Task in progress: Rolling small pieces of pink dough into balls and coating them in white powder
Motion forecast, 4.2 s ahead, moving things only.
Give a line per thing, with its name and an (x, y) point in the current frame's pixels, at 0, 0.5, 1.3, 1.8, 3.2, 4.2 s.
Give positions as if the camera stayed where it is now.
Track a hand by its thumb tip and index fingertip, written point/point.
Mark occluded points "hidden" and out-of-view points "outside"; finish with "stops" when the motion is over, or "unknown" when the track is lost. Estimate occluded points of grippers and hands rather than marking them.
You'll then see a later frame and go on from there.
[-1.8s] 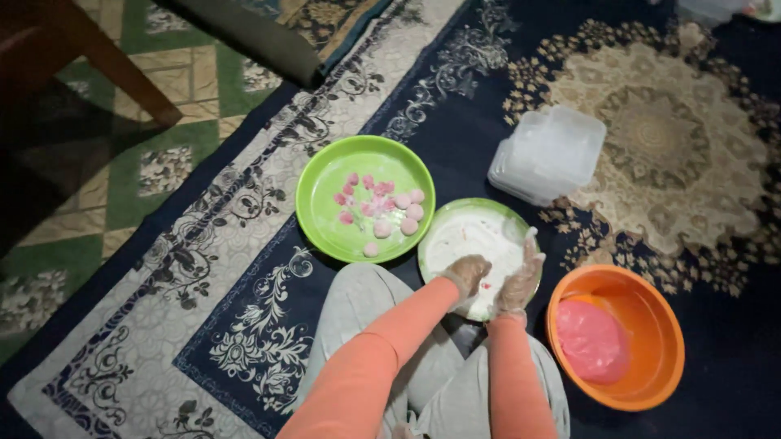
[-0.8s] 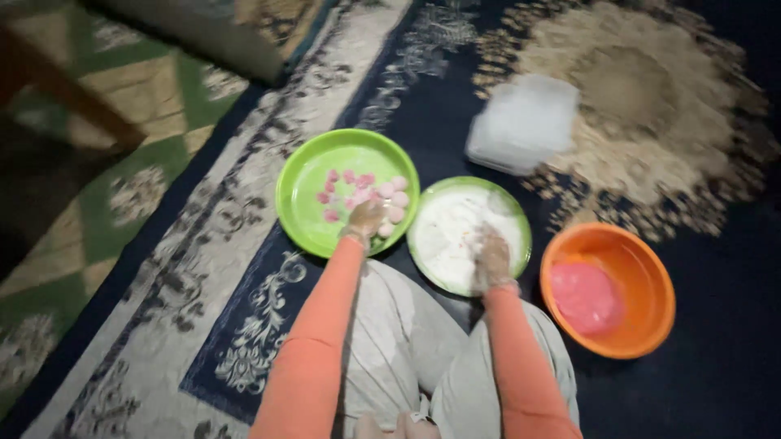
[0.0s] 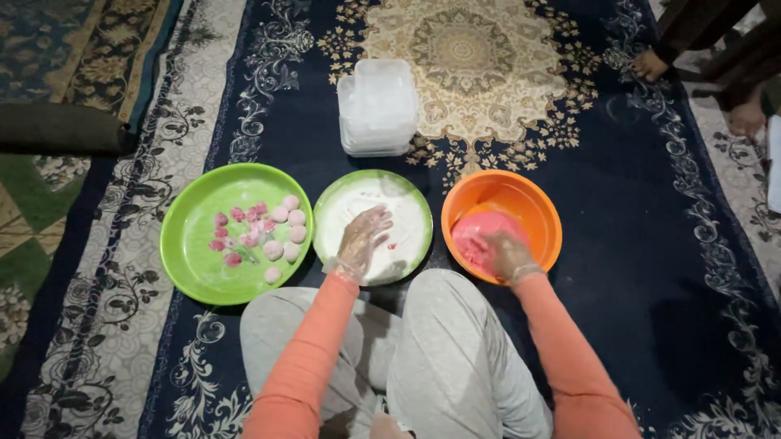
left hand: (380, 217)/(383, 205) (451, 230)/(447, 219) (459, 237)/(451, 235) (456, 242)/(442, 240) (463, 243)/(449, 244) (496, 253)/(499, 252)
right hand: (483, 250)/(478, 230) (477, 259)/(469, 254) (481, 257)/(470, 246) (470, 250)/(473, 250) (502, 241)/(498, 217) (509, 248)/(504, 240)

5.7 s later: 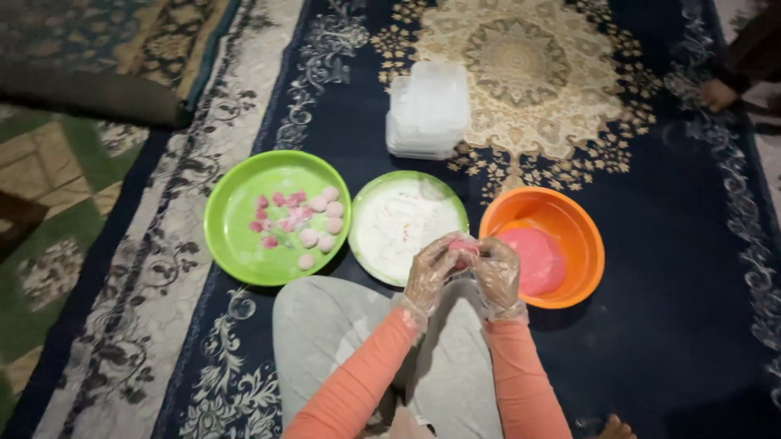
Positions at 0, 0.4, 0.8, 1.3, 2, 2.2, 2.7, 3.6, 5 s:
small piece of pink dough: (463, 249) (394, 251) (398, 252) (410, 247) (405, 244) (412, 246) (421, 237) (422, 236) (399, 241)
left hand: (460, 250)/(461, 237) (386, 248)/(389, 235) (389, 245)/(394, 234) (408, 246)/(409, 238) (408, 245)/(404, 240) (396, 244)/(400, 243) (411, 253)/(414, 245) (428, 243)/(421, 241) (399, 237)/(401, 237)
right hand: (458, 253)/(469, 243) (424, 234)/(421, 231) (408, 248)/(408, 239) (410, 246)/(413, 246) (407, 246)/(413, 238) (430, 237)/(434, 238) (444, 238)/(449, 229) (421, 242)/(422, 240) (418, 245)/(412, 235)

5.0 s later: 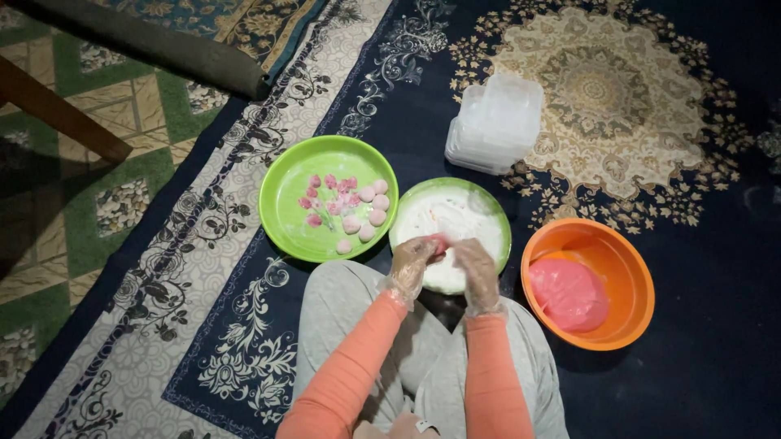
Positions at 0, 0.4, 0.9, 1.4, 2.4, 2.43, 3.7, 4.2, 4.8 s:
small piece of pink dough: (437, 244) (451, 248) (464, 261) (464, 258) (448, 243) (448, 244) (450, 257) (437, 242) (443, 259)
left hand: (438, 239)/(439, 240) (440, 250)/(445, 250) (457, 264)/(459, 272) (461, 265)/(460, 270) (450, 247)/(448, 241) (452, 249)/(449, 243) (444, 251)/(452, 260) (437, 243)/(437, 246) (441, 263)/(444, 262)
right hand: (456, 250)/(450, 240) (442, 251)/(441, 247) (478, 242)/(474, 249) (488, 240)/(486, 248) (460, 242)/(468, 225) (452, 245)/(460, 229) (459, 244)/(458, 240) (461, 248)/(468, 225) (452, 248)/(448, 254)

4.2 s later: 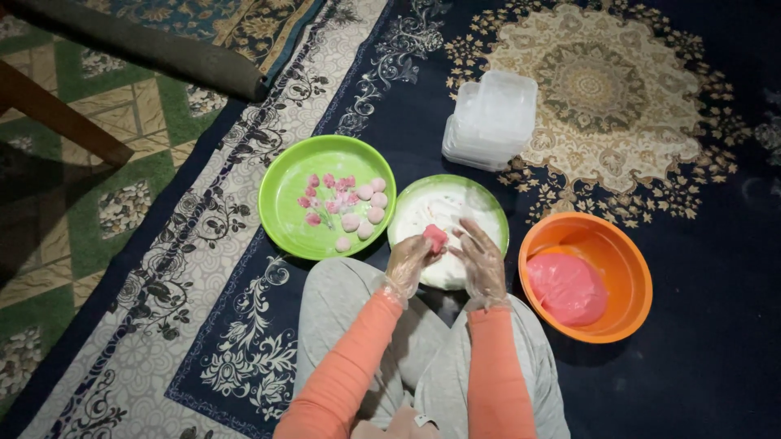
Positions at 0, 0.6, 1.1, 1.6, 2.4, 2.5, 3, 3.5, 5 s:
small piece of pink dough: (434, 238) (441, 255) (461, 260) (450, 235) (441, 245) (442, 245) (458, 248) stops
left hand: (434, 238)/(435, 242) (439, 258)/(442, 258) (448, 268)/(451, 271) (439, 244)/(442, 247) (439, 238)/(444, 249) (435, 235)/(441, 245) (449, 249)/(451, 259) (445, 252)/(447, 261) (447, 249)/(453, 257)
right hand: (458, 242)/(464, 220) (450, 244)/(446, 250) (483, 235)/(482, 246) (462, 238)/(461, 227) (425, 257)/(437, 232) (426, 255)/(439, 238) (476, 235)/(472, 239) (480, 232)/(476, 241) (471, 239)/(469, 241)

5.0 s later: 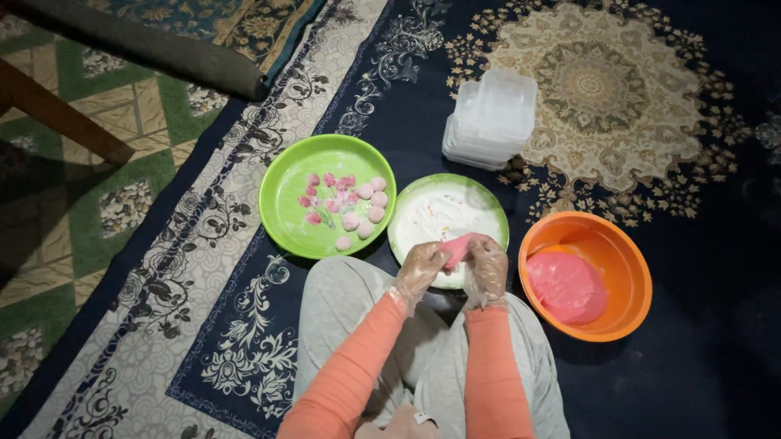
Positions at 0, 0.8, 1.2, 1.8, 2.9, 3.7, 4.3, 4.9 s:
small piece of pink dough: (456, 248) (447, 242) (435, 236) (446, 251) (453, 250) (431, 237) (454, 245) (461, 258)
left hand: (447, 249)/(453, 257) (437, 237)/(449, 250) (446, 238)/(445, 248) (450, 247)/(457, 252) (438, 255)/(441, 264) (431, 238)/(434, 240) (448, 253)/(453, 258) (449, 270)/(453, 272)
right hand: (471, 239)/(469, 241) (461, 238)/(459, 233) (440, 246)/(446, 228) (432, 263)/(444, 242) (467, 241)/(469, 241) (442, 245)/(439, 234) (451, 239)/(450, 245) (480, 232)/(474, 238)

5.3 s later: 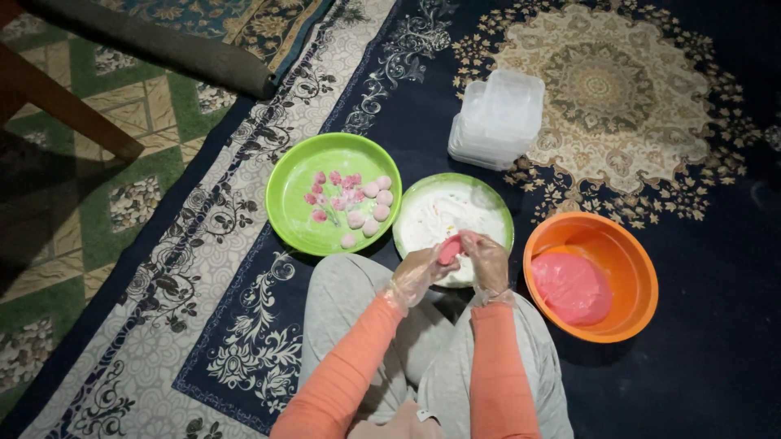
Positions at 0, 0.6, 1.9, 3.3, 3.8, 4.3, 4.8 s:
small piece of pink dough: (450, 249) (440, 236) (463, 256) (446, 252) (450, 244) (454, 249) (452, 235)
left hand: (445, 240)/(446, 257) (440, 227)/(445, 246) (448, 269)/(450, 280) (449, 253)/(445, 262) (440, 249)/(443, 244) (436, 249)/(438, 246) (446, 242)/(445, 232)
right hand: (461, 235)/(463, 236) (449, 241)/(452, 228) (482, 233)/(477, 237) (430, 259)/(435, 242) (455, 247)/(465, 241) (477, 240)/(484, 236) (459, 242)/(467, 228)

